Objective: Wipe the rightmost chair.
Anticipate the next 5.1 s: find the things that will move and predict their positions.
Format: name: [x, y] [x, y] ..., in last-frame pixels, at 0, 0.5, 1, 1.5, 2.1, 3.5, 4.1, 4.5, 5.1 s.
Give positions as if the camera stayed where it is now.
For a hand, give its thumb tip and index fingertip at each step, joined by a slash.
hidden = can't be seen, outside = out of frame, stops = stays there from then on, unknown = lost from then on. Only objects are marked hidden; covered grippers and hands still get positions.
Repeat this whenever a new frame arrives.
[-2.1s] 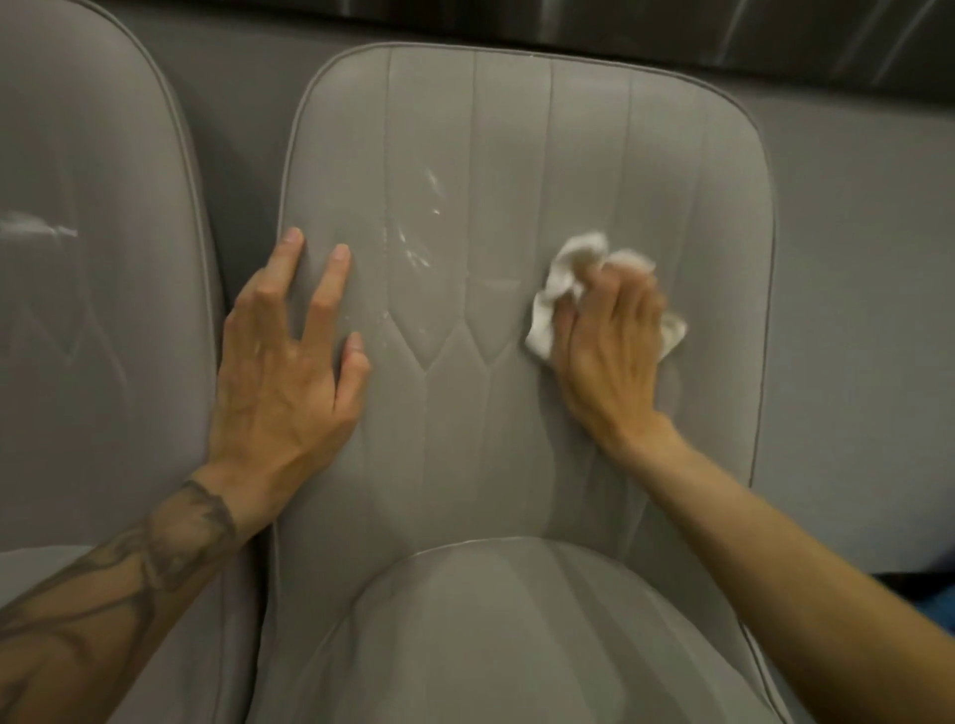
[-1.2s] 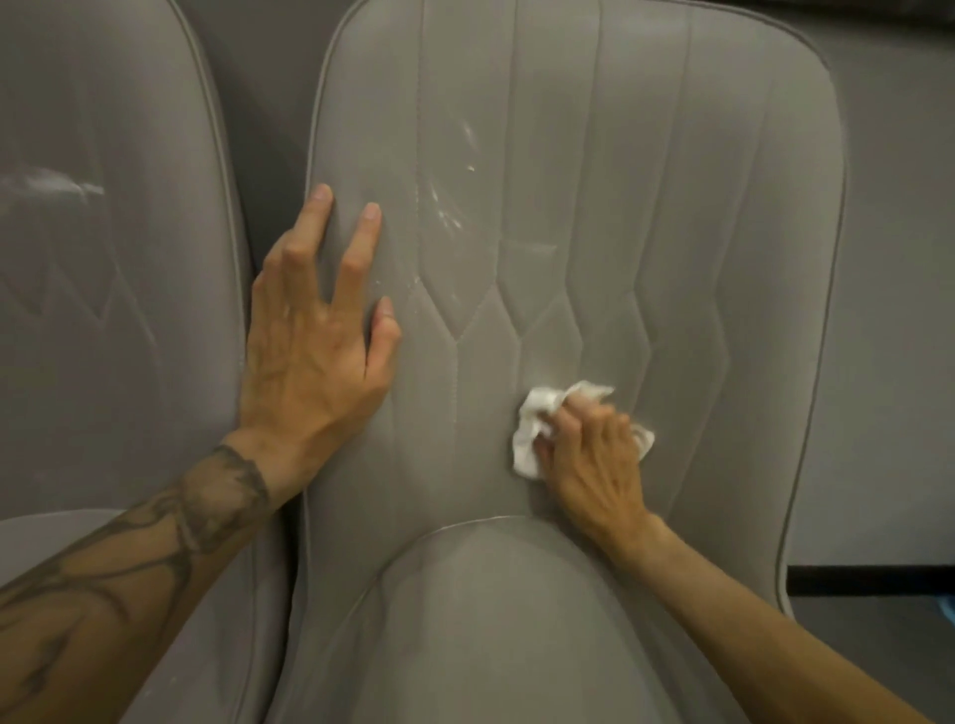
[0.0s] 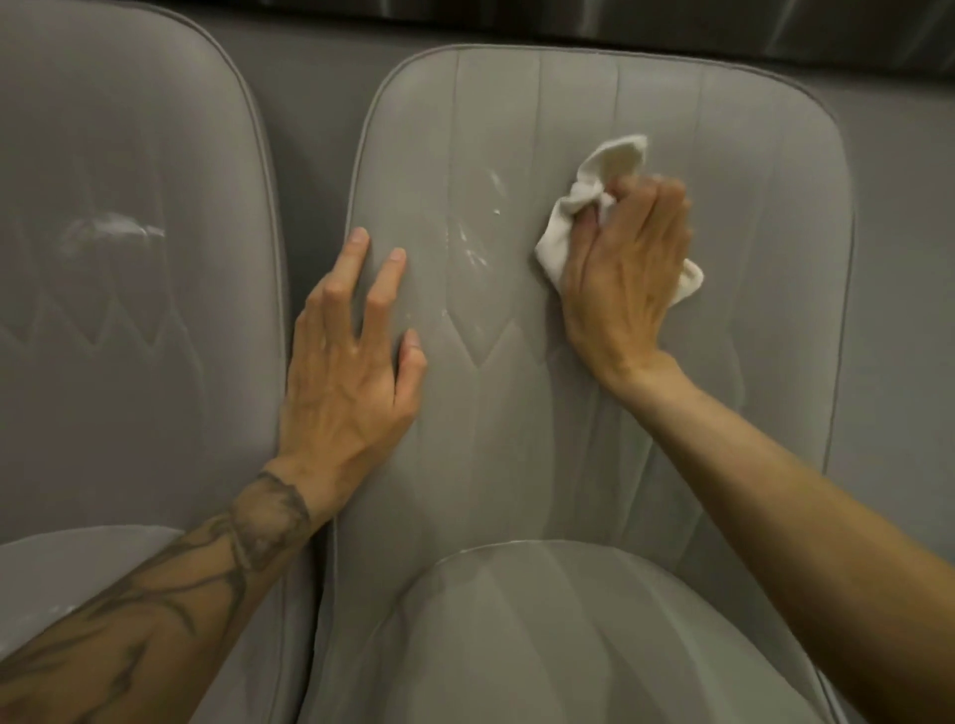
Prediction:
white cleaning cloth: [600, 224] [501, 255] [502, 162] [455, 144] [432, 236] [416, 200] [424, 173] [404, 204] [409, 235]
left hand: [402, 332]/[386, 248] [399, 335]/[384, 251] [399, 335]/[383, 250] [397, 339]/[376, 257] [400, 336]/[366, 254] [309, 335]/[296, 261] [320, 338]/[311, 295] [296, 336]/[240, 243] [291, 337]/[229, 245]
right hand: [597, 202]/[620, 199] [495, 239]/[509, 228] [481, 144]/[496, 131] [445, 121]/[460, 119] [411, 215]/[424, 207] [400, 188]/[418, 184] [405, 160]/[425, 152] [394, 184]/[412, 181] [388, 221]/[404, 210]

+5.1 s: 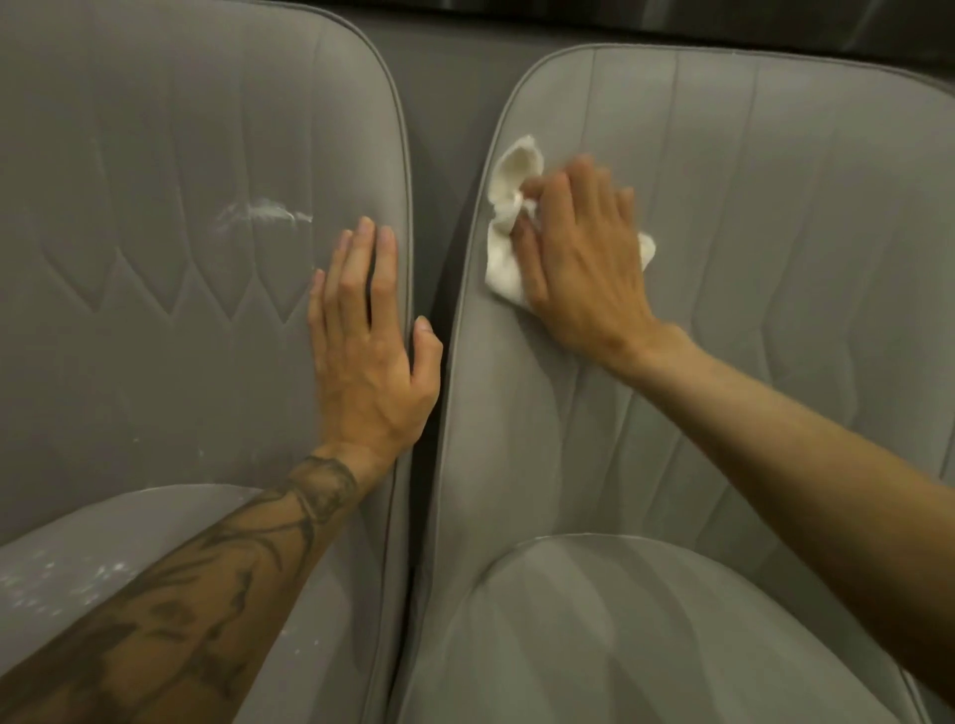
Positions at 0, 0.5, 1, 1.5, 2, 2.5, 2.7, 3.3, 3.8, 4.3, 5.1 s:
white cleaning cloth: [537, 230] [545, 229] [504, 315] [543, 331] [628, 278] [633, 282] [573, 429] [566, 390] [493, 346] [459, 437] outside
left hand: [416, 321]/[374, 233] [420, 319]/[376, 232] [419, 321]/[375, 235] [421, 320]/[375, 234] [420, 319]/[375, 234] [421, 319]/[377, 234] [420, 320]/[376, 236] [422, 319]/[376, 238] [414, 311]/[380, 234] [380, 423]/[366, 347] [214, 708]/[256, 646]
right hand: [521, 216]/[533, 205] [544, 210]/[557, 207] [488, 309]/[497, 294] [535, 316]/[543, 301] [623, 265]/[640, 252] [640, 261]/[654, 259] [559, 417]/[569, 403] [569, 378]/[579, 375] [493, 331]/[501, 331] [450, 431]/[455, 424] [406, 715]/[427, 721]

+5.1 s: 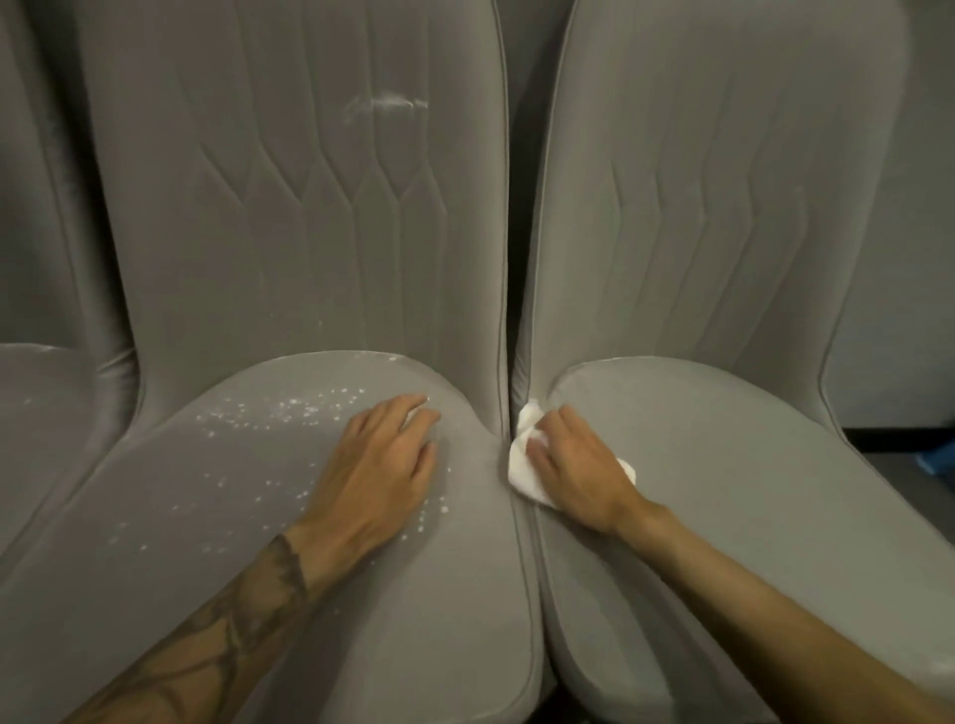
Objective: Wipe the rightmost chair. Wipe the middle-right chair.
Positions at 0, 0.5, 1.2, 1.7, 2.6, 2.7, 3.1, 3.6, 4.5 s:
white cleaning cloth: [546, 457] [471, 504] [394, 402] [411, 397] [377, 392] [330, 392] [302, 403] [306, 401] [373, 404]
left hand: [424, 441]/[433, 414] [231, 494]/[255, 467] [167, 424]/[182, 414] [157, 437]/[176, 423] [155, 440]/[169, 427] stops
right hand: [536, 440]/[545, 447] [465, 484]/[480, 491] [394, 383]/[405, 389] [415, 379]/[429, 387] [377, 373]/[394, 374] [326, 375]/[344, 378] [294, 383]/[316, 386] [303, 382]/[321, 386] [374, 380]/[391, 391]

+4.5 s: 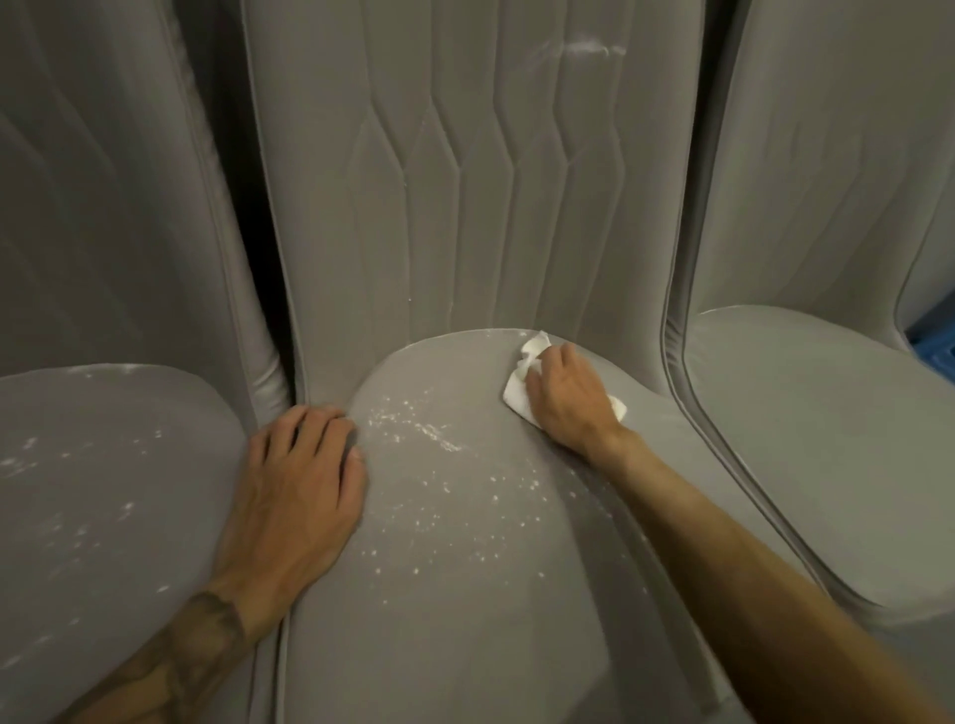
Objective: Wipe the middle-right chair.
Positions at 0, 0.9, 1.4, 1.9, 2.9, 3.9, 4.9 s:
white cleaning cloth: [540, 384] [392, 418] [363, 479] [425, 430] [457, 484] [602, 424] [577, 525]
left hand: [347, 452]/[345, 438] [301, 483]/[306, 467] [282, 494]/[300, 471] [284, 498]/[297, 471] [289, 495]/[300, 470] [290, 493]/[296, 468] [287, 490]/[290, 463]
right hand: [547, 358]/[551, 367] [380, 411]/[393, 409] [346, 464]/[363, 463] [411, 411]/[424, 408] [443, 468]/[458, 474] [593, 408]/[605, 417] [572, 508]/[572, 517]

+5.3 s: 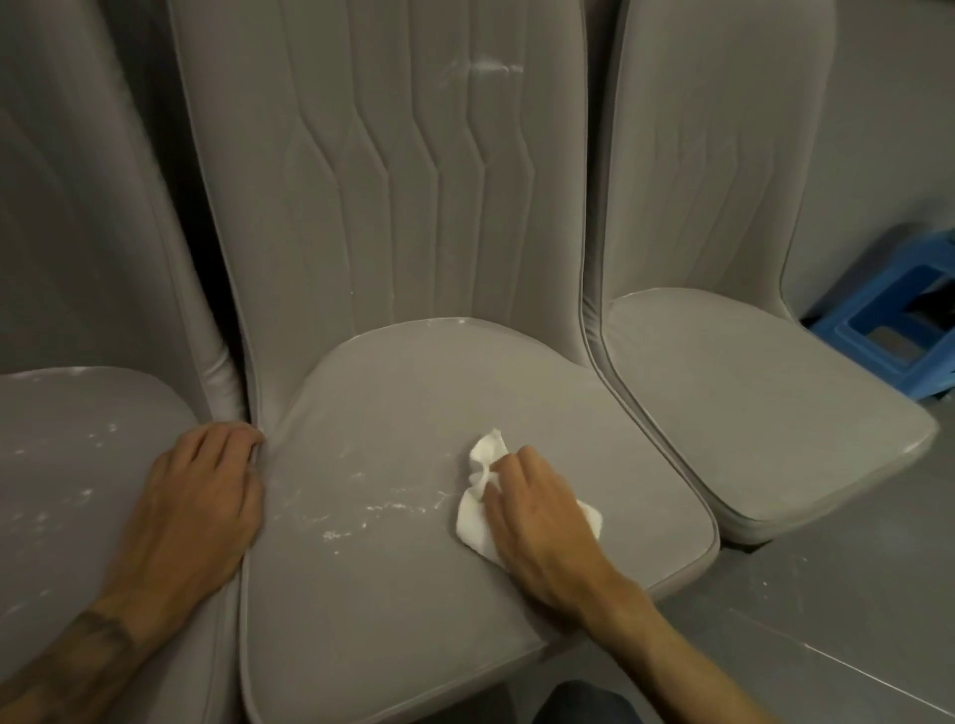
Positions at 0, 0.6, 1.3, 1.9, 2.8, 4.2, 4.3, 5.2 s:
white cleaning cloth: [501, 503] [545, 491] [485, 462] [378, 447] [302, 478] [389, 487] [370, 574] [426, 623]
left hand: [244, 465]/[247, 444] [246, 465]/[251, 448] [252, 490]/[255, 470] [245, 501]/[249, 480] [228, 511]/[242, 477] [238, 505]/[244, 489] [239, 505]/[244, 489] [252, 512]/[243, 495]
right hand: [495, 482]/[496, 500] [545, 466]/[547, 483] [486, 441]/[487, 448] [367, 433]/[379, 439] [286, 467]/[303, 464] [371, 473]/[390, 467] [351, 567]/[366, 554] [416, 595]/[423, 596]

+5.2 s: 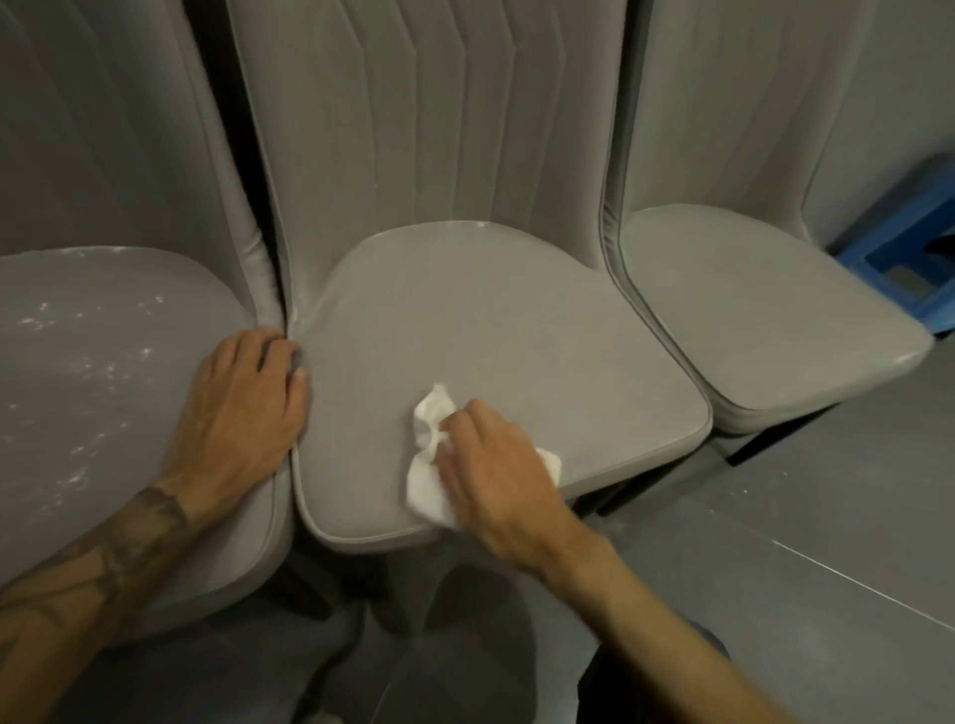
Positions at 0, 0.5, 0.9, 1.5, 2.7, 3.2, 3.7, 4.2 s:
white cleaning cloth: [454, 463] [454, 475] [580, 419] [337, 496] [459, 269] [499, 238] [493, 232] [461, 227]
left hand: [296, 372]/[285, 362] [296, 370]/[286, 359] [297, 368]/[287, 357] [265, 383]/[263, 374] [292, 318]/[296, 313] [302, 313]/[296, 295] stops
right hand: [445, 438]/[450, 444] [447, 454]/[451, 463] [584, 401]/[581, 409] [322, 493]/[327, 499] [458, 248]/[474, 251] [495, 212]/[501, 220] [482, 206]/[489, 218] [442, 216]/[449, 217]

